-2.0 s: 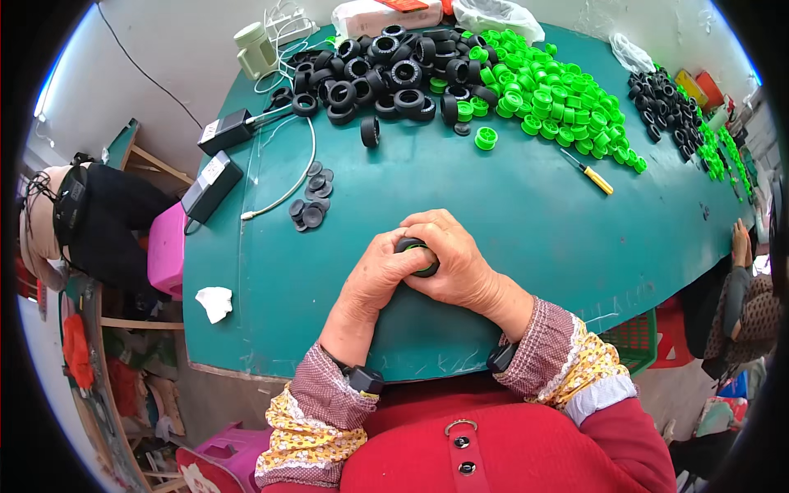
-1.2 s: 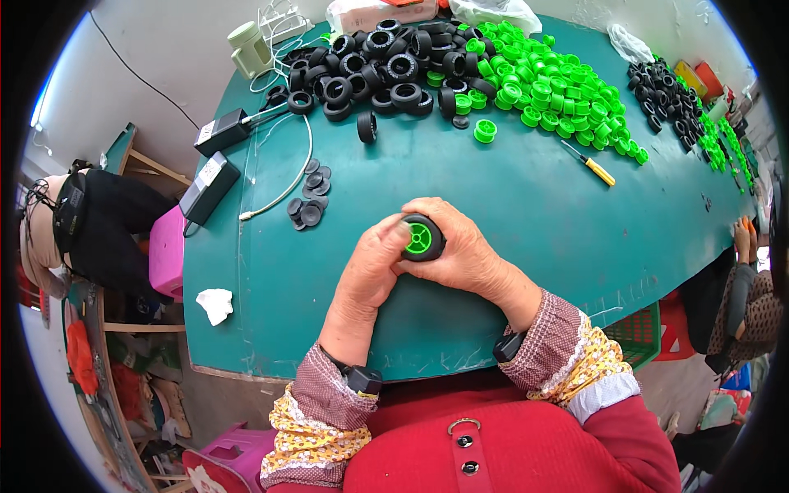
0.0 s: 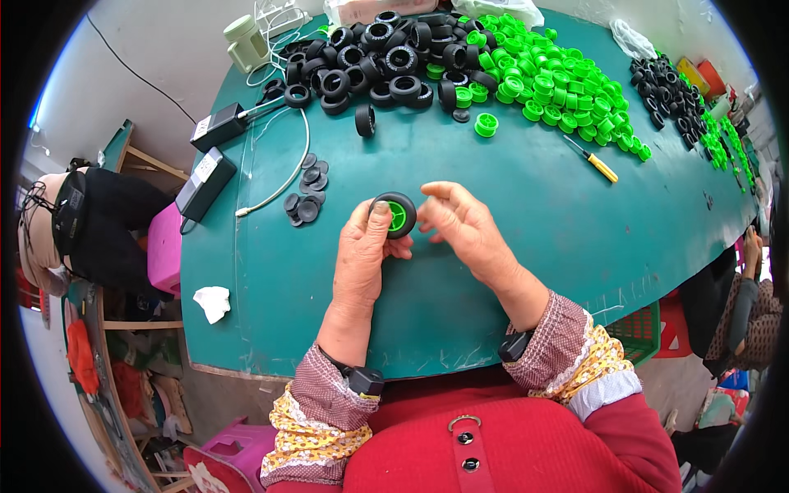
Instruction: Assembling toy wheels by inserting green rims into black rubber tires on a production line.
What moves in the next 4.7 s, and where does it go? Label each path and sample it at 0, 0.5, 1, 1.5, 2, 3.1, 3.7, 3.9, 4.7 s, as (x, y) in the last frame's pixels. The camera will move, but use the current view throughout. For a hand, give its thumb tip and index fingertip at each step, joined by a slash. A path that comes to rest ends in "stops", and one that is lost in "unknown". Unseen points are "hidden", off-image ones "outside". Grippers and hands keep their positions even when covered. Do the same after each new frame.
black toy wheel with green rim: (393, 216) (412, 229) (412, 222) (404, 219) (411, 229) (439, 224) (445, 220) (449, 222) (446, 216)
left hand: (386, 202)/(401, 200) (394, 206)/(409, 214) (389, 202)/(414, 214) (390, 209)/(400, 201) (400, 209)/(405, 203) (443, 240)/(442, 202) (420, 214)/(429, 203) (426, 213)/(436, 203) (408, 202)/(442, 205)
right hand: (428, 202)/(423, 190) (424, 203)/(421, 228) (424, 197)/(417, 224) (421, 204)/(409, 212) (426, 201)/(414, 231) (428, 261)/(431, 195) (429, 244)/(440, 196) (431, 240)/(447, 198) (423, 239)/(439, 194)

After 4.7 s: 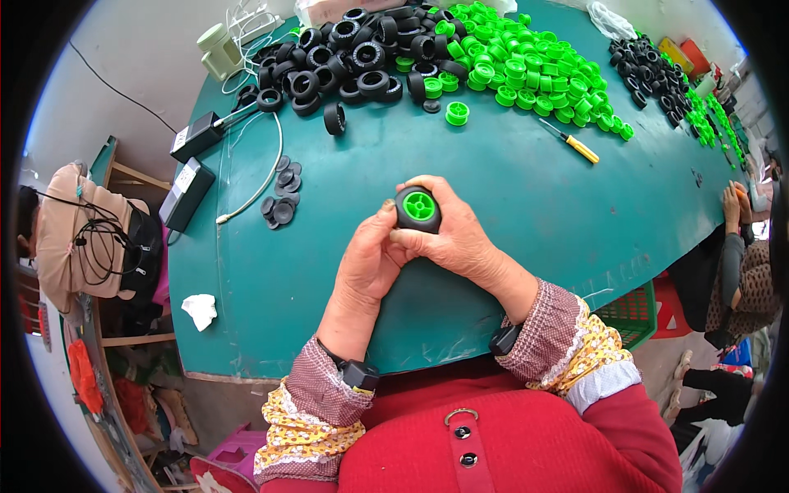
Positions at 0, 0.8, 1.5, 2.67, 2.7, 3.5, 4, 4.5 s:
black toy wheel with green rim: (418, 208) (409, 221) (386, 216) (365, 206) (366, 206) (376, 211) (386, 211) (392, 216)
yellow-handled screwdriver: (573, 143) (573, 143) (563, 140) (413, 254) (412, 254) (390, 216) (396, 216) (397, 224)
left hand: (378, 196)/(415, 197) (400, 219)/(397, 194) (394, 214)/(394, 200) (363, 205)/(363, 184) (365, 205)/(364, 183) (393, 214)/(378, 185) (397, 214)/(385, 185) (401, 221)/(393, 196)
right hand: (396, 233)/(409, 186) (396, 247)/(410, 197) (566, 148)/(574, 134) (400, 218)/(383, 202) (400, 216)/(384, 201) (413, 232)/(403, 199) (416, 228)/(408, 196) (418, 229)/(414, 213)

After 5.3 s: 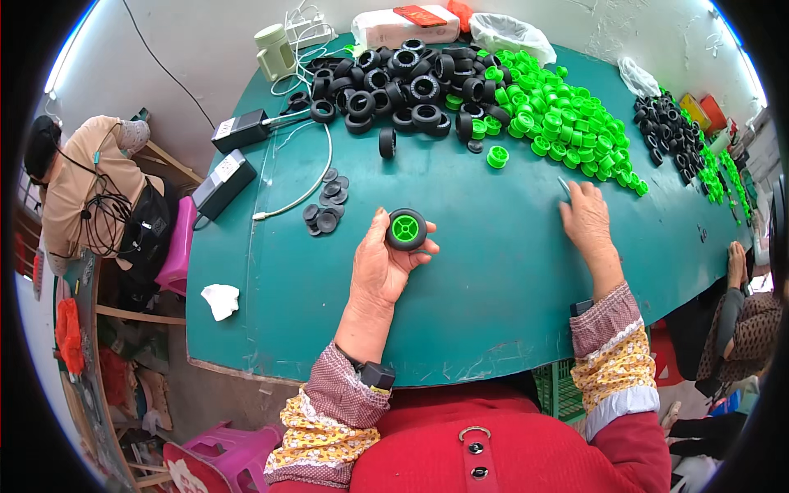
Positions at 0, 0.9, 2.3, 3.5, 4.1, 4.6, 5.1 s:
black toy wheel with green rim: (406, 229) (424, 249) (425, 255) (434, 236) (445, 238) (426, 236) (435, 244)
yellow-handled screwdriver: (568, 194) (601, 196) stops
left hand: (376, 208)/(407, 214) (409, 218)/(428, 223) (408, 222)/(419, 220) (438, 236)/(439, 227) (449, 245)/(444, 231) (412, 224)/(428, 218) (437, 234)/(438, 217)
right hand: (565, 208)/(572, 190) (414, 266)/(418, 226) (415, 285)/(415, 228) (451, 217)/(428, 220) (465, 212)/(438, 221) (418, 266)/(423, 211) (424, 267)/(437, 201)

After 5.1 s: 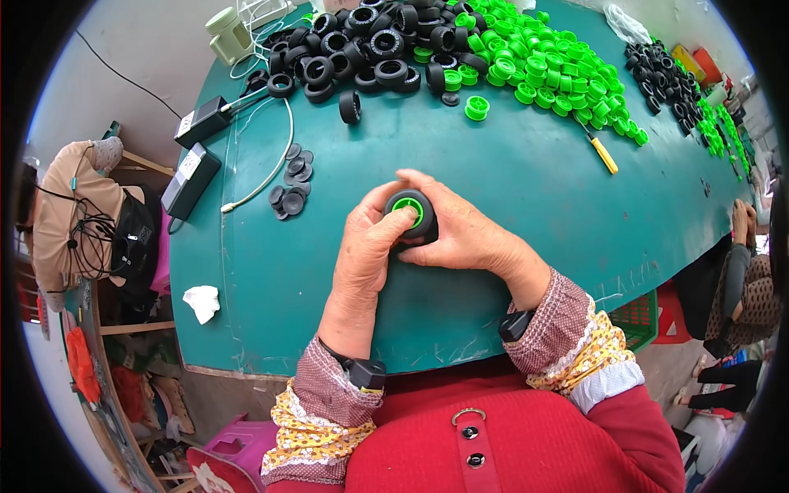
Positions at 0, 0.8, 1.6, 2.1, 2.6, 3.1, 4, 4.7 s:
black toy wheel with green rim: (411, 216) (424, 197) (428, 204) (418, 196) (415, 200) (426, 199) (405, 234) (408, 244)
left hand: (410, 206)/(412, 185) (420, 209)/(418, 181) (392, 194)/(417, 192) (391, 194)/(404, 177) (394, 197)/(404, 186) (395, 196)/(409, 186) (378, 195)/(415, 199) (390, 207)/(406, 202)
right hand: (401, 243)/(408, 167) (403, 231)/(412, 173) (402, 229)/(412, 187) (406, 222)/(415, 165) (405, 224)/(408, 188) (415, 233)/(422, 171) (405, 272)/(398, 204) (397, 282)/(392, 205)

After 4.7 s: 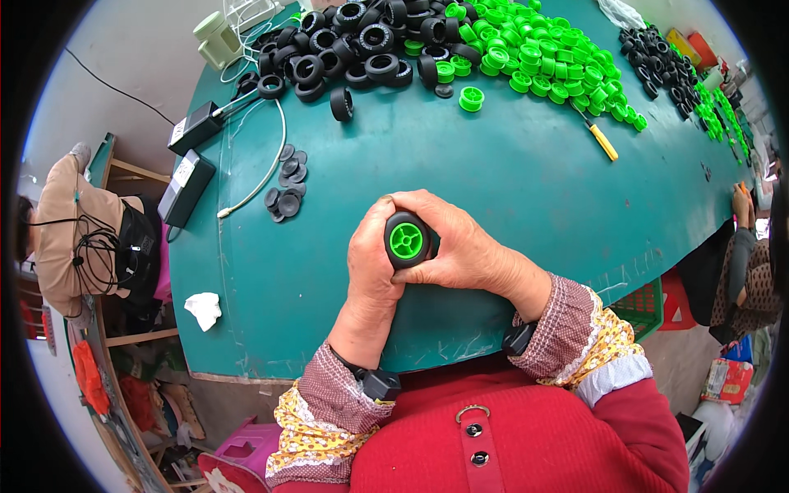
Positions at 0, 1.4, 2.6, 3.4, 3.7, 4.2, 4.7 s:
black toy wheel with green rim: (408, 240) (436, 180) (419, 212) (422, 205) (423, 211) (418, 210) (416, 224)
left hand: (388, 203)/(405, 198) (399, 194)/(420, 198) (417, 199)/(418, 190) (393, 190)/(416, 191) (391, 194)/(413, 199) (377, 186)/(404, 192) (390, 193)/(412, 197)
right hand: (398, 279)/(390, 201) (451, 164)/(422, 178) (434, 175)/(412, 221) (411, 234)/(417, 173) (410, 243)/(411, 187) (401, 247)/(407, 183) (405, 252)/(398, 194)

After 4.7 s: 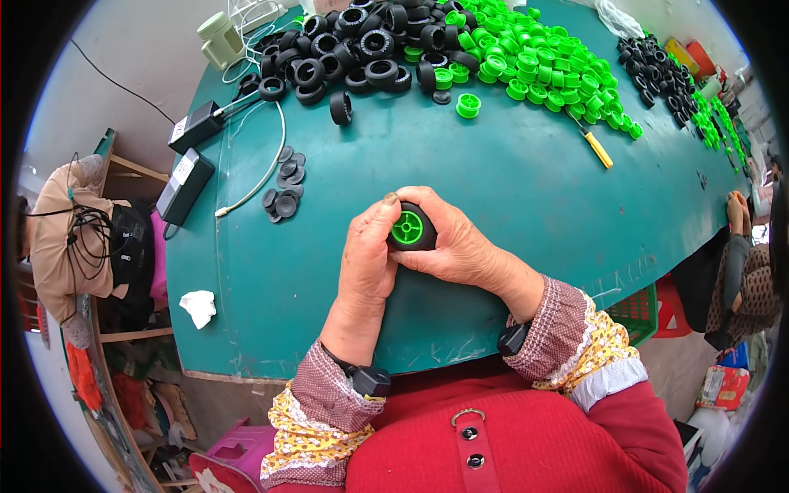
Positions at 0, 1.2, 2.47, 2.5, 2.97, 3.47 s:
black toy wheel with green rim: (411, 228) (672, 299) hidden hidden hidden hidden
black rubber tire: (340, 107) (340, 107) (380, 116) (385, 123) (361, 217) (364, 207)
left hand: (385, 197)/(407, 202) (397, 200)/(408, 204) (376, 141)/(367, 128) (384, 150)/(378, 135) (373, 229)/(351, 186) (376, 223)/(356, 187)
right hand: (399, 256)/(393, 198) (664, 299)/(697, 290) (498, 235)/(502, 217) (498, 235)/(502, 217) (501, 234)/(502, 221) (500, 228)/(504, 207)

